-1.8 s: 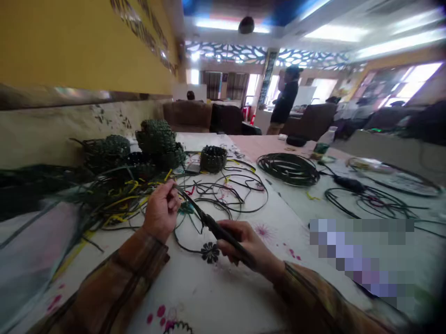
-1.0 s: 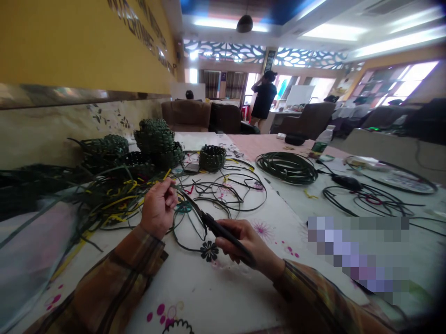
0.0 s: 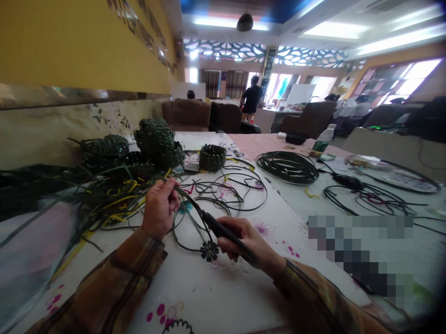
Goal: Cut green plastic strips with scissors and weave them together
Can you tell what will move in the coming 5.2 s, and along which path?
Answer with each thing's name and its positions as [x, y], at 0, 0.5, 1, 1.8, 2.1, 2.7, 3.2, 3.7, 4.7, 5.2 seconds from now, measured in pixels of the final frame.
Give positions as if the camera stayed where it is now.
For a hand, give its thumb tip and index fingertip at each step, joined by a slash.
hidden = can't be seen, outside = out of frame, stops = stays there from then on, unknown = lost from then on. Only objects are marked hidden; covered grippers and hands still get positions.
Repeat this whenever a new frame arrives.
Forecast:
left hand: [176, 176]/[174, 185] [170, 174]/[172, 183] [175, 177]/[180, 182] [175, 180]/[172, 187] [175, 178]/[170, 187] [181, 181]/[175, 191] [170, 176]/[168, 185] [177, 179]/[173, 187] [168, 176]/[169, 187] [160, 178]/[164, 185]
right hand: [214, 245]/[211, 232] [212, 244]/[211, 240] [213, 244]/[208, 234] [213, 246]/[209, 232] [212, 245]/[209, 239] [212, 245]/[209, 234] [211, 244]/[209, 238] [212, 244]/[213, 243] [216, 238]/[212, 235] [220, 238]/[211, 234]

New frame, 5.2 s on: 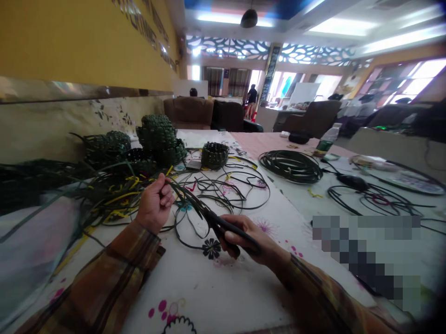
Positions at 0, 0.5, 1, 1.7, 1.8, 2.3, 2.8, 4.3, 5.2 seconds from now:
black scissors: [221, 226] [221, 227] [219, 228] [217, 229] [216, 229] [215, 232] [215, 230] [213, 232] [212, 233]
long green plastic strip: [175, 184] [180, 187] [180, 189] [182, 193] [182, 194] [180, 193] stops
left hand: [163, 175]/[167, 181] [177, 176]/[176, 187] [178, 176]/[174, 190] [183, 180]/[179, 191] [184, 181]/[176, 194] [173, 179]/[175, 187] [179, 181]/[179, 191] [175, 181]/[175, 191] [178, 182]/[176, 192]
right hand: [224, 235]/[215, 232] [225, 235]/[221, 235] [220, 236]/[220, 237] [217, 241]/[212, 236] [218, 241]/[212, 234] [215, 245]/[219, 248] [215, 243]/[211, 237] [212, 246]/[215, 248] [209, 247]/[211, 245]

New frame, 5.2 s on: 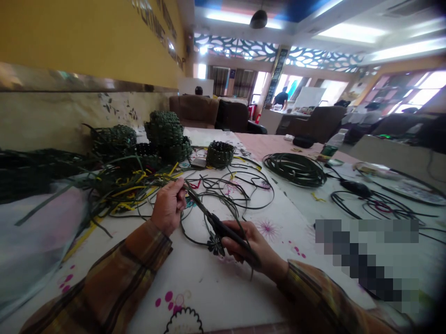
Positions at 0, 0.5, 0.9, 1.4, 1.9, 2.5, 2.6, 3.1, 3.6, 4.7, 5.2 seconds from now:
right hand: [220, 242]/[219, 240] [223, 240]/[220, 235] [222, 239]/[220, 238] [221, 243]/[216, 235] [222, 241]/[218, 238] [219, 244]/[215, 234] [221, 243]/[214, 231] [219, 243]/[218, 242] [219, 244]/[213, 231] [219, 242]/[215, 236] [219, 242]/[214, 237]

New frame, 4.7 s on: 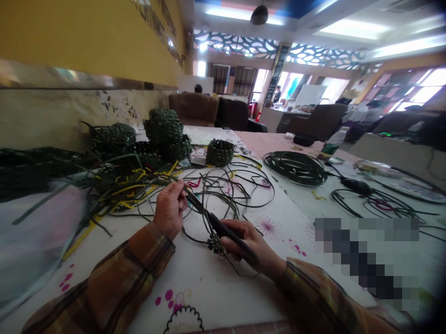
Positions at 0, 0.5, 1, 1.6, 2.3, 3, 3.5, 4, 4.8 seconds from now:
left hand: [186, 180]/[186, 187] [185, 179]/[182, 186] [191, 182]/[183, 192] [188, 181]/[181, 191] [182, 178]/[180, 185] [184, 180]/[184, 186] [185, 182]/[182, 190] [177, 180]/[180, 184] [176, 177]/[176, 186]
right hand: [219, 241]/[215, 235] [219, 241]/[214, 236] [218, 239]/[215, 233] [219, 241]/[216, 235] [217, 246]/[215, 234] [219, 241]/[220, 242] [218, 244]/[217, 238] [217, 245]/[219, 243] [216, 244]/[217, 243]

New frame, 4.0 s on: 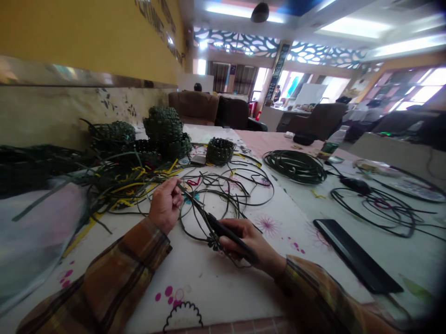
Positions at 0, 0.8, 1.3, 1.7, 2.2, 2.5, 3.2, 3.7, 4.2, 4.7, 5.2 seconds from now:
left hand: [177, 177]/[180, 181] [176, 175]/[176, 183] [182, 178]/[176, 190] [183, 178]/[177, 188] [191, 181]/[181, 194] [185, 180]/[179, 189] [183, 177]/[174, 189] [183, 176]/[173, 188] [189, 180]/[180, 191] [181, 177]/[177, 186] [187, 178]/[178, 190]
right hand: [217, 241]/[218, 240] [216, 240]/[217, 240] [216, 239]/[217, 235] [216, 240]/[216, 238] [217, 239]/[215, 231] [217, 240]/[216, 236] [221, 241]/[215, 230] [220, 242]/[219, 240] [220, 242]/[216, 233] [220, 243]/[221, 244] [219, 244]/[213, 235]

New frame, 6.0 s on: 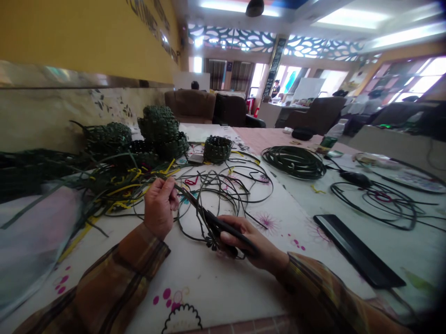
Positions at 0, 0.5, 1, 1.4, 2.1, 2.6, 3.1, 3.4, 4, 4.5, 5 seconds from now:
left hand: [177, 177]/[170, 189] [177, 176]/[170, 189] [184, 181]/[174, 195] [177, 179]/[172, 188] [178, 179]/[171, 191] [176, 181]/[167, 193] [181, 184]/[172, 195] [177, 181]/[167, 192] [182, 182]/[172, 193] [187, 184]/[176, 195] [180, 181]/[171, 192]
right hand: [219, 237]/[215, 234] [217, 240]/[219, 242] [215, 244]/[212, 233] [213, 243]/[213, 241] [213, 241]/[212, 235] [211, 245]/[212, 237] [210, 244]/[212, 240] [210, 248]/[212, 239] [210, 248]/[216, 244] [210, 245]/[220, 241] [210, 249]/[212, 237]

